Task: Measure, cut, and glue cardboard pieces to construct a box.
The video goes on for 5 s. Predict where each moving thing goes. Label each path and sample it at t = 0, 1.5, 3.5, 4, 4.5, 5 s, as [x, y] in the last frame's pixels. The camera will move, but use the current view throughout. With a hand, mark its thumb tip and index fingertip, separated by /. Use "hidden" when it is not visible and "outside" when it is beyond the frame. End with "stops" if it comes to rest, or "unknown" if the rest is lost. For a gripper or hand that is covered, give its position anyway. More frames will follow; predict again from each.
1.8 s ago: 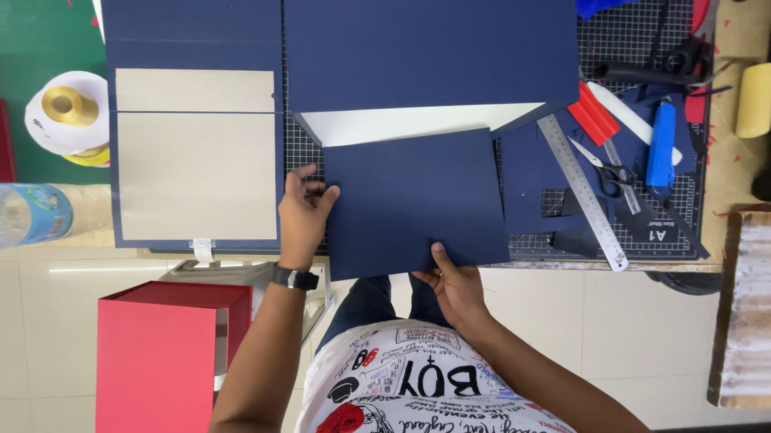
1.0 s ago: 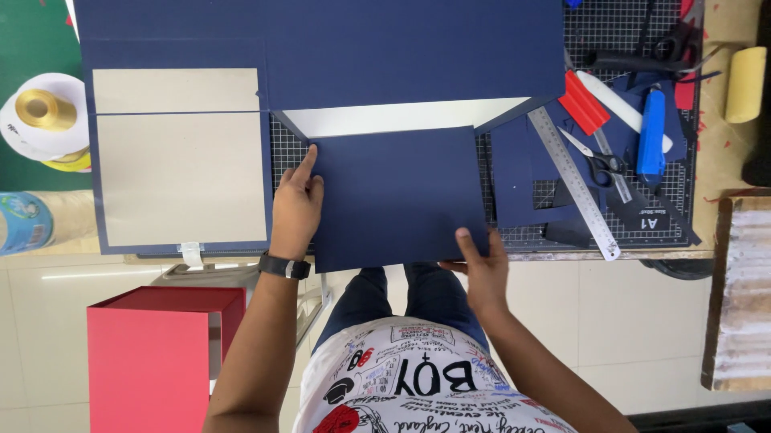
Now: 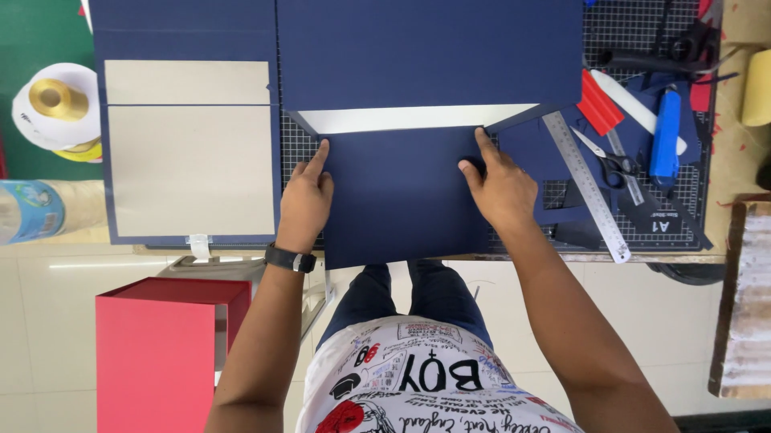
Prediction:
navy blue open cardboard box with white interior: [429, 60] [386, 52] [387, 80] [425, 68] [379, 48] [412, 74]
navy blue rectangular card sheet: [406, 196] [583, 182] stops
thin brown glue brush: hidden outside outside outside outside [567, 184]
left hand: [322, 178]/[325, 145] [320, 133]/[236, 61] [385, 167]/[335, 190] [423, 158]/[383, 123] [393, 157]/[323, 141] [382, 158]/[289, 101]
right hand: [463, 162]/[479, 131] [675, 142]/[714, 113] outside outside outside [557, 175]/[542, 177]

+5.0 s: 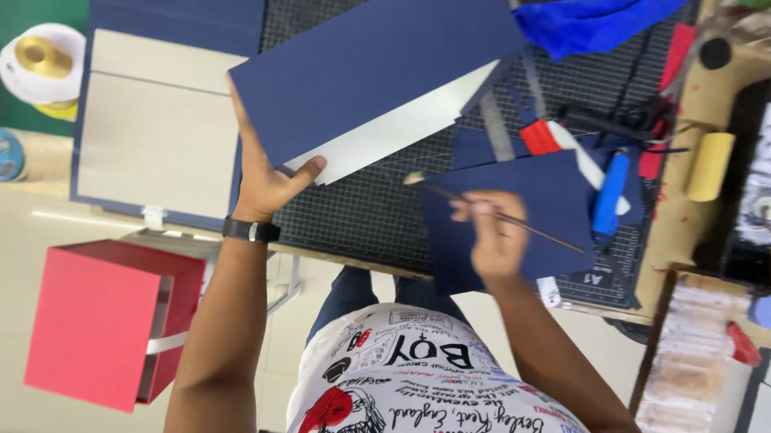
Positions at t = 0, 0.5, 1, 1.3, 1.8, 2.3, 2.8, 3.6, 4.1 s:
navy blue open cardboard box with white interior: [379, 78] [402, 88] [409, 91] [409, 91] [410, 94] [410, 94] [407, 91] [407, 89] [402, 87]
thin brown glue brush: [494, 213] [380, 161] [355, 170] hidden hidden hidden hidden [384, 164] [376, 183]
left hand: [326, 152]/[231, 81] [321, 160]/[238, 71] [323, 166]/[245, 75] [322, 168]/[244, 74] [320, 173]/[246, 76] [321, 172]/[248, 75] [323, 167]/[248, 72] [327, 158]/[246, 68] [331, 156]/[246, 66]
right hand: [486, 202]/[475, 201] [365, 158]/[352, 169] [366, 156]/[354, 175] [366, 149]/[364, 177] [356, 136]/[353, 163] [348, 137]/[346, 162] [370, 155]/[366, 178] [367, 163]/[360, 168] [365, 176]/[358, 182]

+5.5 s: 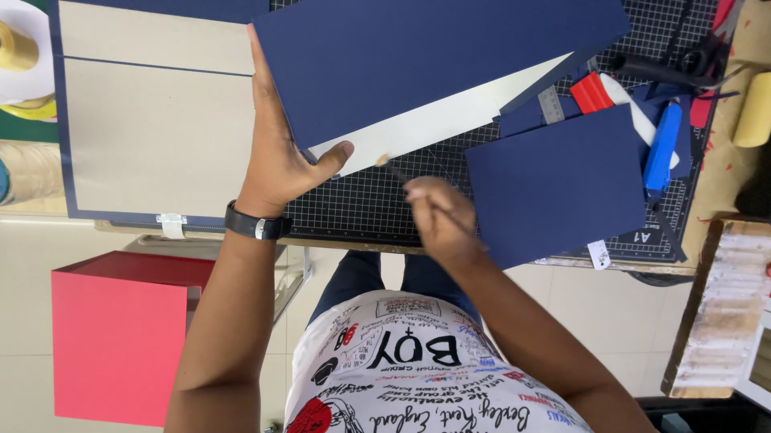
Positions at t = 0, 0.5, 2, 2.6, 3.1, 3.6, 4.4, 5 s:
navy blue open cardboard box with white interior: [436, 70] [427, 69] [415, 73] [380, 63] [392, 94] [379, 95] [378, 86] [400, 86]
thin brown glue brush: [431, 202] [476, 182] [544, 160] [749, 222] outside outside outside [573, 196]
left hand: [353, 135]/[254, 40] [352, 139]/[254, 41] [340, 154]/[308, 71] [341, 152]/[300, 102] [365, 176]/[316, 120] [358, 182]/[315, 142] [359, 179]/[316, 133] [370, 189]/[346, 151]
right hand: [425, 191]/[415, 194] [460, 175]/[452, 175] [531, 148]/[520, 146] [746, 206]/[738, 208] outside outside outside [598, 199]/[579, 196]

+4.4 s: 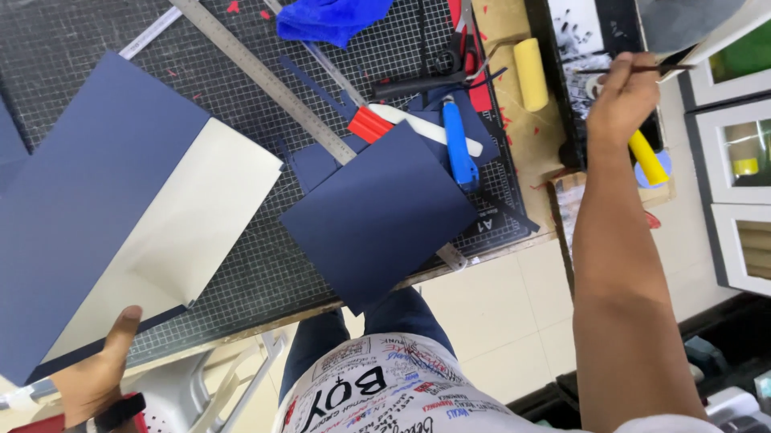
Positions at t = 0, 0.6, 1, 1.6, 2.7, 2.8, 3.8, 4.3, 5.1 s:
navy blue open cardboard box with white interior: [127, 214] [144, 207] [131, 214] [138, 210] [131, 204] [130, 206] [147, 209] [155, 215] [157, 216]
thin brown glue brush: [632, 70] [330, 247] [264, 264] [243, 296] [267, 263] [266, 262] [302, 224] [315, 207] [328, 203]
left hand: [133, 304]/[71, 282] [157, 305]/[115, 283] [117, 324]/[70, 294] [130, 314]/[12, 299] [127, 308]/outside [128, 307]/outside [127, 319]/[83, 280] [137, 320]/[90, 284] [146, 317]/[106, 286]
right hand: [636, 59]/[625, 64] [347, 244]/[339, 243] [242, 260]/[238, 258] [235, 290]/[233, 292] [252, 259]/[250, 263] [265, 258]/[259, 247] [279, 216]/[274, 217] [292, 195]/[289, 202] [309, 189]/[301, 194]

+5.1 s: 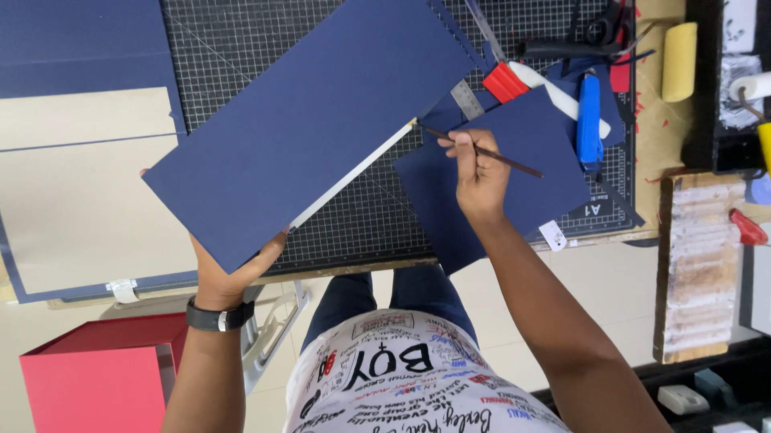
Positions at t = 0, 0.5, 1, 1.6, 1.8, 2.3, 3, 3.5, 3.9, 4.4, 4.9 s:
thin brown glue brush: [477, 149] [476, 145] [478, 149] [463, 158] [433, 185] [443, 173] [428, 184] [397, 208] [426, 183] [429, 177] [459, 155]
left hand: [277, 232]/[252, 191] [274, 226]/[257, 193] [277, 224]/[255, 194] [277, 220]/[252, 193] [276, 221]/[255, 196] [274, 220]/[258, 200] [272, 214]/[260, 192] [269, 215]/[261, 188] [271, 217]/[260, 188] [269, 215]/[260, 188] [274, 219]/[254, 180]
right hand: [462, 131]/[448, 136] [464, 132]/[450, 136] [465, 134]/[450, 138] [446, 146]/[435, 150] [419, 168]/[412, 169] [421, 163]/[411, 165] [379, 202]/[373, 187] [383, 198]/[380, 199] [407, 168]/[403, 171] [434, 145]/[427, 147] [439, 140]/[431, 140]

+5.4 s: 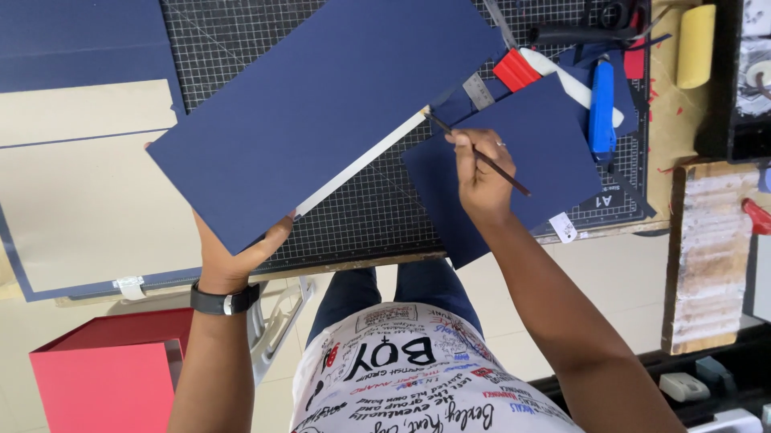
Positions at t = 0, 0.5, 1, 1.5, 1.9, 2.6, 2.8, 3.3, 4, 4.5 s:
navy blue open cardboard box with white interior: [322, 111] [324, 105] [335, 101] [330, 102] [327, 105] [330, 112] [331, 114] [333, 117] [323, 109] [299, 103]
thin brown glue brush: [477, 152] [404, 210] [414, 205] [353, 247] [382, 227] [341, 266] [333, 279] [345, 272] [388, 241] [650, 146]
left hand: [284, 213]/[269, 178] [278, 205]/[268, 179] [272, 207]/[237, 160] [290, 207]/[148, 141] [292, 214]/[145, 145] [294, 208]/[154, 151] [292, 206]/[154, 152] [292, 202]/[154, 153] [280, 206]/[155, 135] [273, 198]/[230, 153]
right hand: [463, 135]/[451, 142] [378, 204]/[378, 207] [391, 210]/[388, 213] [345, 239]/[338, 236] [371, 219]/[368, 223] [322, 255]/[313, 248] [308, 265]/[301, 261] [340, 261]/[328, 259] [378, 233]/[368, 230] [655, 151]/[644, 148]

